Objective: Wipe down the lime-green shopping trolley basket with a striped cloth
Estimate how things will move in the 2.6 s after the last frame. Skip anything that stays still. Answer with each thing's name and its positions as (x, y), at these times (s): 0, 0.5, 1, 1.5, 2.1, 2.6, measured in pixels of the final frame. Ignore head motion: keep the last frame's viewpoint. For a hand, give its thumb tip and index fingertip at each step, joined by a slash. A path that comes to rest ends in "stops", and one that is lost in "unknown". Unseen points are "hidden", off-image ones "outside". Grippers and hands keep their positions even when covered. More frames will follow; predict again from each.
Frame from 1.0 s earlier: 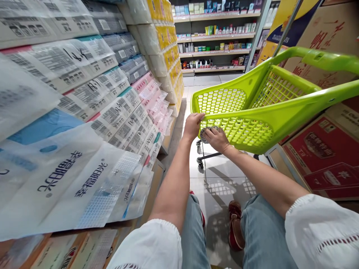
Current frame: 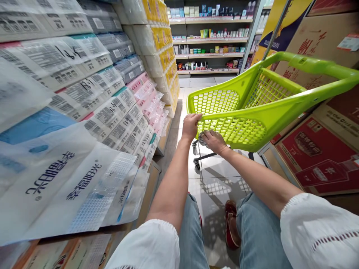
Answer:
striped cloth: (204, 138) (204, 130) (211, 128) (207, 128) (207, 121) (205, 137)
left hand: (199, 118)/(203, 116) (198, 117)/(203, 116) (201, 127)/(200, 121) (200, 124)/(200, 123) (200, 124)/(200, 125) (200, 122)/(199, 121)
right hand: (206, 139)/(202, 136) (208, 132)/(204, 127) (215, 129)/(212, 120) (209, 129)/(206, 124) (209, 121)/(207, 113) (207, 137)/(204, 134)

